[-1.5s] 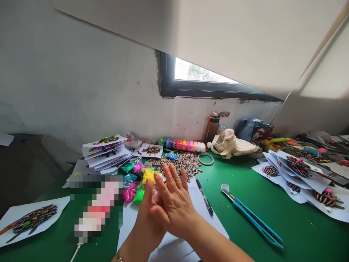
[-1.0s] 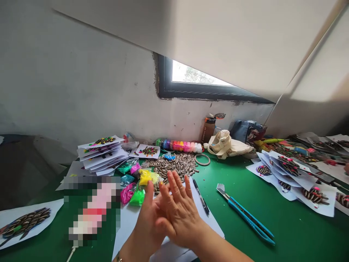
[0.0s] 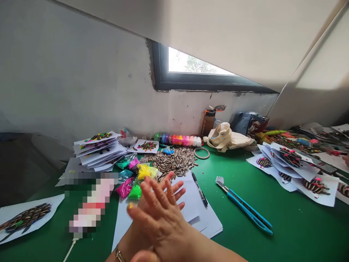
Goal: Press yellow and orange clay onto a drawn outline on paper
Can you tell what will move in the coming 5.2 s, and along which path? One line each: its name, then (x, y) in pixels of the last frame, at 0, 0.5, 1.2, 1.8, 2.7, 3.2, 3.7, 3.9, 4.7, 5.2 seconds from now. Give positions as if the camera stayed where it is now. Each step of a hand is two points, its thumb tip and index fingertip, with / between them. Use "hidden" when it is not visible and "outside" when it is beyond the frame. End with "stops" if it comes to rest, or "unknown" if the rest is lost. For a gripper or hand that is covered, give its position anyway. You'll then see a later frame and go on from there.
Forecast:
piece of yellow clay: hidden hidden (169, 194) (170, 187) (173, 192) (171, 191) (171, 192) stops
left hand: (149, 176)/(171, 169) (156, 176)/(176, 173) (168, 186)/(171, 182) (176, 188)/(175, 186) (174, 186)/(173, 186) (173, 186)/(172, 191) (176, 191)/(172, 200) (177, 190)/(173, 202) (173, 186)/(175, 196) (172, 184)/(173, 197)
right hand: (136, 254)/(141, 195) (158, 195)/(163, 169) (169, 197)/(169, 196) (170, 185)/(172, 184) (170, 191)/(176, 196) (168, 188)/(175, 197) (171, 185)/(173, 192) (170, 187)/(174, 196) (172, 182)/(174, 193) (170, 185)/(171, 193)

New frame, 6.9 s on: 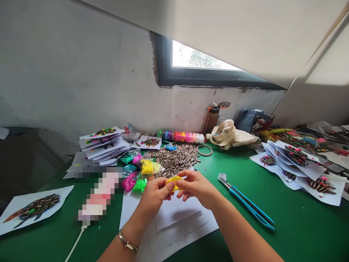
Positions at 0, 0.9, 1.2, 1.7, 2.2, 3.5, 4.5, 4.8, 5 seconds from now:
piece of yellow clay: (174, 182) (176, 185) (177, 186) (178, 185) (179, 191) (172, 179) (176, 179) stops
right hand: (175, 182)/(177, 182) (175, 183)/(178, 187) (175, 183)/(178, 186) (173, 186)/(171, 186) (172, 183)/(176, 190) (177, 176)/(179, 185) (172, 184)/(175, 186) stops

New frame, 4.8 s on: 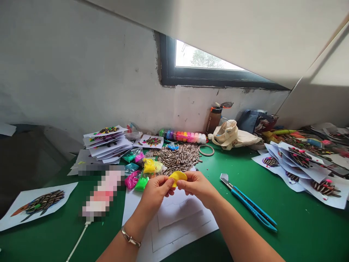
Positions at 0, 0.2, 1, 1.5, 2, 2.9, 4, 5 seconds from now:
right hand: (175, 182)/(177, 184) (174, 184)/(176, 185) (175, 180)/(174, 180) (180, 172)/(180, 177) (177, 176)/(178, 180) (183, 168)/(177, 177) (179, 178)/(177, 180) (178, 182)/(177, 177)

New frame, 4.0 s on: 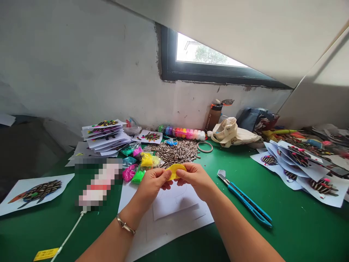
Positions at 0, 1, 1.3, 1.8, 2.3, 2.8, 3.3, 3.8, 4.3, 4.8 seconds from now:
piece of yellow clay: (176, 171) (176, 171) (176, 173) (176, 170) (176, 173) (172, 184) (171, 185) (170, 186) stops
left hand: (174, 170)/(173, 180) (174, 169)/(175, 177) (174, 169)/(173, 177) (176, 174)/(174, 179) (174, 170)/(174, 181) (172, 184)/(169, 189) (164, 181)/(162, 189) (163, 178)/(161, 187) (165, 186)/(164, 188) (164, 188)/(165, 188)
right hand: (175, 171)/(173, 174) (174, 174)/(173, 170) (173, 174)/(171, 166) (172, 174)/(173, 164) (177, 169)/(175, 172) (175, 179)/(176, 185) (174, 180)/(174, 186) (172, 182)/(173, 188) stops

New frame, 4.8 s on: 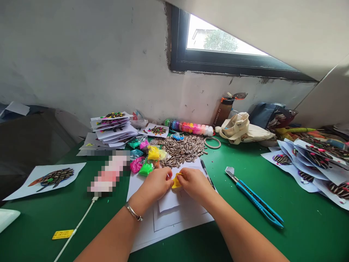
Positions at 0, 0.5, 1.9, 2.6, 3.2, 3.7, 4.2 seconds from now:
left hand: (170, 181)/(171, 181) (170, 182)/(171, 180) (170, 186)/(171, 185) (175, 179)/(180, 180) (175, 178)/(178, 180) (175, 177)/(178, 178) (173, 173)/(178, 173)

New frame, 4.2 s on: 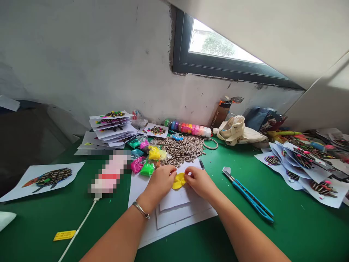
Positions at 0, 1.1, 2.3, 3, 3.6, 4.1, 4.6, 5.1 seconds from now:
left hand: (174, 173)/(178, 173) (175, 175)/(181, 174) (174, 175)/(179, 170) (176, 181)/(183, 180) (174, 183)/(183, 180) (173, 188)/(187, 183) (174, 190)/(189, 182) (172, 193)/(188, 182)
right hand: (186, 176)/(183, 176) (195, 178)/(189, 179) (186, 175)/(183, 178) (188, 178)/(186, 180) (193, 181)/(190, 181) (195, 178)/(189, 179) (198, 183)/(186, 178) (199, 184)/(187, 177)

